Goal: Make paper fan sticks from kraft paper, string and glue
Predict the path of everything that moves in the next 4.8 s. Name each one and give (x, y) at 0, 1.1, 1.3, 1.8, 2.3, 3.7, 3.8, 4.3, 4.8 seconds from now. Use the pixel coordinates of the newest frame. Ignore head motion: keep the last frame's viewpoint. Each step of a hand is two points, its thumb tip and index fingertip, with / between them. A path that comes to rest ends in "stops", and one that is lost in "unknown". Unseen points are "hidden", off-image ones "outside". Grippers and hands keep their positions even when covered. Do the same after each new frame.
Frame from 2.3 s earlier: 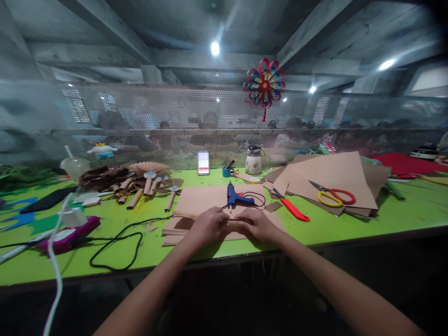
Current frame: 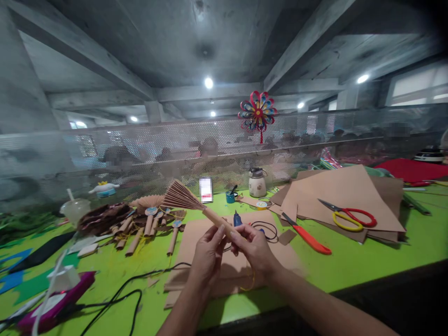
pleated kraft paper fan stick with yellow string: (206, 212) (234, 219) (234, 218) (235, 219) (237, 220) (236, 216) (235, 217) (234, 222) (234, 221)
left hand: (225, 229)/(227, 225) (236, 236)/(241, 236) (237, 235)/(242, 235) (239, 234)/(241, 240) (238, 235)/(240, 243) (231, 233)/(233, 227) (231, 234)/(234, 228) (221, 239)/(223, 224) (223, 237)/(227, 224)
right hand: (232, 236)/(231, 236) (234, 197)/(240, 203) (236, 196)/(241, 203) (238, 198)/(241, 204) (239, 203)/(240, 207) (239, 203)/(246, 211) (239, 205)/(244, 211) (239, 221)/(244, 225) (238, 210)/(245, 222)

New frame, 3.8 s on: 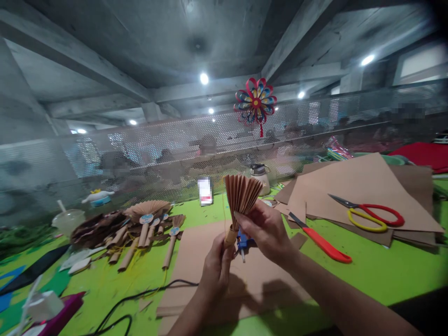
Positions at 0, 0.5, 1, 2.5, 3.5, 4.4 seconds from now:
pleated kraft paper fan stick with yellow string: (234, 228) (232, 237) (232, 236) (234, 228) (236, 226) (227, 228)
left hand: (230, 248)/(234, 239) (219, 254)/(220, 238) (221, 253)/(224, 237) (224, 250)/(228, 235) (235, 245)/(241, 246) (227, 238)/(236, 245)
right hand: (237, 217)/(244, 222) (237, 239)/(244, 244) (235, 224)/(244, 239) (232, 221)/(241, 227) (236, 208)/(240, 214) (223, 231)/(227, 240)

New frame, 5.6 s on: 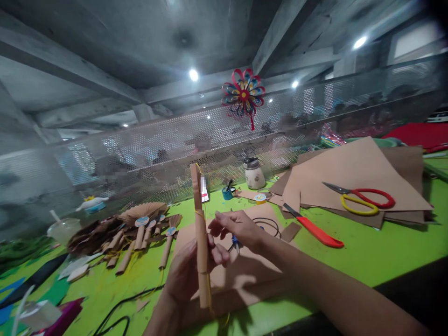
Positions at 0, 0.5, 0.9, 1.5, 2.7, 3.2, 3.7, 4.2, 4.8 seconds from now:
pleated kraft paper fan stick with yellow string: (201, 229) (181, 229) (177, 227) (174, 221) (167, 218) (166, 218) (195, 220) (210, 221) (223, 222)
left hand: (199, 243)/(213, 245) (175, 228)/(186, 224) (177, 227)/(183, 224) (175, 228)/(182, 225) (170, 233)/(175, 230) (168, 233)/(176, 230) (193, 231)/(204, 235) (210, 233)/(215, 240) (221, 239)/(224, 243)
right hand: (217, 213)/(211, 232) (195, 261)/(193, 274) (198, 260)/(203, 279) (204, 304)/(209, 293) outside/(203, 331) outside (215, 222)/(218, 229) (217, 222)/(215, 226) (217, 216)/(222, 223)

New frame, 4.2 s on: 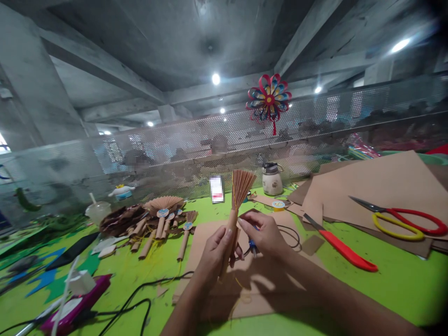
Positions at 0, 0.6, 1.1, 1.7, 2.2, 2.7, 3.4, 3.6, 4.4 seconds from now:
pleated kraft paper fan stick with yellow string: (233, 219) (246, 223) stops
left hand: (234, 231)/(237, 239) (243, 239)/(244, 243) (240, 240)/(242, 238) (243, 240)/(244, 243) (242, 238)/(243, 243) (243, 238)/(244, 241) (243, 239)/(244, 245) stops
right hand: (241, 222)/(238, 225) (242, 215)/(245, 223) (247, 207)/(252, 214) (244, 213)/(251, 222) (246, 208)/(250, 217) (250, 206)/(252, 216) (250, 208)/(252, 218) (250, 208)/(253, 220) (249, 212)/(255, 221)

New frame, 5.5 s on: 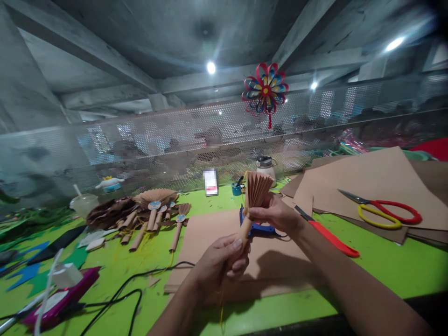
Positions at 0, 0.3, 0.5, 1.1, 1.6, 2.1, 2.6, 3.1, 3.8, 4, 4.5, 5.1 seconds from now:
pleated kraft paper fan stick with yellow string: (248, 221) (250, 225) (244, 217) (233, 214) (202, 214) (199, 213) (196, 215) (208, 211) (190, 209) (189, 208) (193, 213) (189, 212)
left hand: (243, 242)/(246, 252) (241, 247)/(249, 258) (241, 235)/(247, 244) (234, 229)/(240, 238) (205, 213)/(212, 218) (201, 214)/(206, 217) (203, 213)/(205, 218) (211, 216)/(221, 220) (187, 209)/(198, 213) (187, 210)/(197, 213) (191, 213)/(197, 213) (193, 211)/(198, 215)
right hand: (249, 214)/(248, 213) (251, 216)/(249, 217) (244, 206)/(246, 212) (243, 196)/(241, 212) (220, 233)/(216, 237) (219, 262)/(227, 263) (235, 305)/(243, 302) (227, 235)/(223, 237) (208, 273)/(212, 275) (205, 279)/(208, 258) (219, 254)/(218, 260) (222, 258)/(222, 264)

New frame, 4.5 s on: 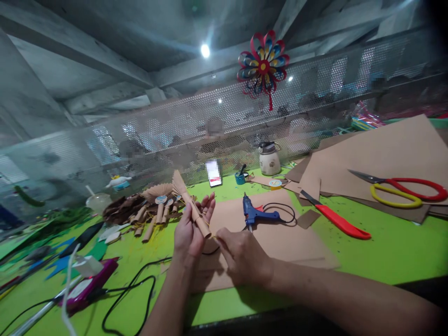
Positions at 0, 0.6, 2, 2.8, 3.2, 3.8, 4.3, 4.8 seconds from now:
pleated kraft paper fan stick with yellow string: (192, 205) (188, 205) (199, 204) (217, 203) (217, 202) (218, 206) (217, 212) (218, 216)
blue hot glue gun: (255, 215) (255, 215) (255, 215) (255, 215) (255, 215) (255, 215) (255, 215) (246, 216)
left hand: (191, 205)/(196, 205) (193, 204)/(198, 207) (202, 205)/(209, 208) (223, 211)/(231, 211) (225, 212)/(230, 212) (223, 216)/(227, 215) (225, 215)/(224, 215) (224, 214)/(222, 216)
right hand: (220, 244)/(219, 249) (223, 246)/(224, 252) (224, 221)/(226, 226) (223, 228)/(223, 229) (225, 229)/(223, 231) (222, 228)/(225, 232) (241, 204)/(245, 210) (256, 212)/(258, 214)

